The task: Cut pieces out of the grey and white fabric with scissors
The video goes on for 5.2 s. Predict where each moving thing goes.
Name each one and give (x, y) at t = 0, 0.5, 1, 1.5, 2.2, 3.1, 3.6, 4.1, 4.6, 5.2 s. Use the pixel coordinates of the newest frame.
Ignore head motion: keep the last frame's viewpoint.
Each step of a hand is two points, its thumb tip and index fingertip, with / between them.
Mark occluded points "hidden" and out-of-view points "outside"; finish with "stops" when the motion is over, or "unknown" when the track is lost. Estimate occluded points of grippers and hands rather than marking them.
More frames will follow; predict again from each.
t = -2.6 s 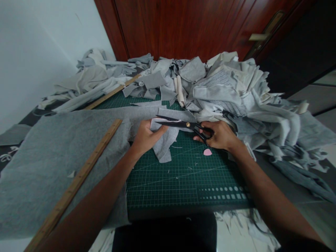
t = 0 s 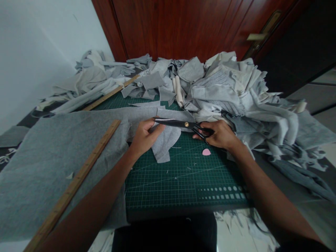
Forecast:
black tailor's scissors: (186, 125) (185, 126) (185, 126) (191, 115) (206, 103) (189, 112) (195, 111) (188, 119) (193, 117) (190, 123)
small grey fabric piece with curved edge: (165, 142) (165, 143) (165, 143) (167, 142) (176, 134) (158, 122) (157, 122) (159, 125) (158, 127) (163, 133)
left hand: (165, 124)/(158, 135) (168, 127)/(161, 137) (166, 126)/(165, 133) (169, 124)/(168, 132) (175, 141)/(174, 134) (155, 115)/(155, 116) (151, 113)/(154, 111) (160, 119)/(157, 120) (161, 120)/(157, 121) (166, 127)/(165, 124)
right hand: (193, 138)/(202, 136) (192, 140)/(201, 137) (192, 139)/(201, 137) (190, 137)/(202, 135) (192, 126)/(202, 128) (188, 133)/(197, 135) (195, 130)/(203, 123) (189, 135)/(197, 129) (195, 133)/(202, 126) (196, 138)/(202, 130)

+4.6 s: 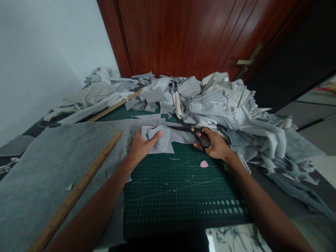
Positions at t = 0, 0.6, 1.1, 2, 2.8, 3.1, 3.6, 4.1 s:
black tailor's scissors: (192, 130) (189, 135) (189, 136) (189, 134) (190, 135) (190, 135) (190, 135) (188, 137)
small grey fabric piece with curved edge: (160, 139) (164, 145) (164, 146) (156, 136) (157, 140) (158, 141) (160, 141) (161, 143)
left hand: (163, 132)/(159, 133) (167, 139)/(166, 136) (167, 139)/(166, 136) (166, 136)/(165, 135) (163, 134)/(159, 132) (164, 134)/(159, 133) (164, 134)/(158, 132) (166, 138)/(160, 132)
right hand: (194, 145)/(200, 138) (195, 150)/(200, 142) (194, 151)/(202, 144) (195, 148)/(203, 145) (196, 146)/(204, 145) (197, 146)/(204, 145) stops

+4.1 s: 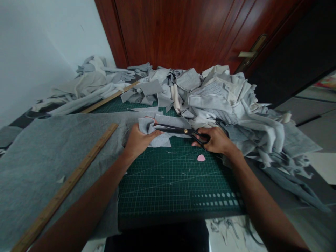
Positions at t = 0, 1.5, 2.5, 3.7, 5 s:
small grey fabric piece with curved edge: (156, 137) (158, 136) (161, 136) (163, 137) (164, 139)

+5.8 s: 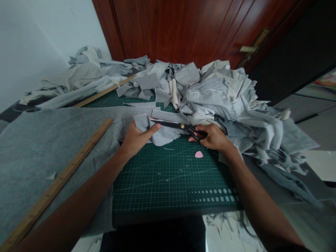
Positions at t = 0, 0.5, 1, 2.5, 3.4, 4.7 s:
left hand: (159, 125)/(156, 124) (156, 121)/(150, 125) (159, 124)/(155, 123) (160, 126)/(158, 128) (162, 128)/(160, 129) (165, 130)/(162, 129)

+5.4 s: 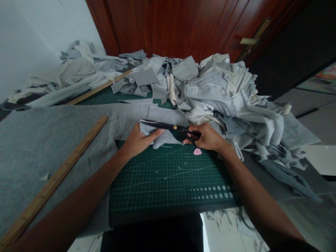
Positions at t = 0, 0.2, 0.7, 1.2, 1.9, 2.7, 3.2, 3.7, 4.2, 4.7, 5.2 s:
black tailor's scissors: (175, 127) (175, 127) (175, 128) (173, 128) (176, 120) (183, 109) (199, 103) (199, 102) (196, 104) (196, 104) (176, 117)
small grey fabric piece with curved edge: (163, 137) (163, 136) (163, 137) (163, 138) (162, 136) (160, 147) (137, 90) stops
small rectangular grey fabric piece: (167, 116) (167, 116) (167, 116) (167, 116) (167, 116) (167, 116) (167, 116) (167, 116) (171, 120) (162, 117) (142, 123)
left hand: (163, 130)/(162, 128) (164, 131)/(162, 128) (164, 131)/(163, 128) (164, 131)/(163, 126) (163, 129)/(166, 131) (167, 131)/(167, 136) (129, 68)/(116, 58) (151, 119)/(150, 114) (156, 116)/(153, 99) (145, 106)/(146, 96) (128, 120)/(126, 106)
right hand: (183, 143)/(193, 140) (183, 143)/(192, 140) (183, 143)/(191, 140) (182, 143)/(191, 141) (181, 136)/(191, 136) (189, 125)/(192, 127) (194, 117)/(198, 123) (192, 119)/(194, 120) (190, 122)/(193, 121) (191, 122)/(193, 121) (186, 130)/(186, 125)

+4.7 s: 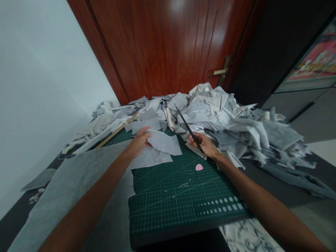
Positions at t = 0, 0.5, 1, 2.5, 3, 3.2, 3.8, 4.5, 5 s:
black tailor's scissors: (188, 128) (177, 140) (178, 140) (178, 139) (179, 138) (180, 135) (180, 139) stops
small rectangular grey fabric piece: (165, 143) (151, 151) (151, 151) (149, 151) (149, 148) (151, 147) (149, 147) stops
left hand: (151, 137)/(151, 129) (140, 150)/(138, 140) (139, 146)/(139, 139) (133, 144)/(136, 144) (135, 143)/(138, 144) (136, 144)/(138, 144) (134, 144)/(137, 143) (132, 144)/(135, 141) (130, 144)/(134, 144)
right hand: (188, 142)/(190, 141) (188, 149)/(187, 144) (188, 150)/(189, 147) (184, 150)/(190, 147) (183, 149)/(190, 147) (183, 148)/(191, 146) (186, 151)/(193, 147) stops

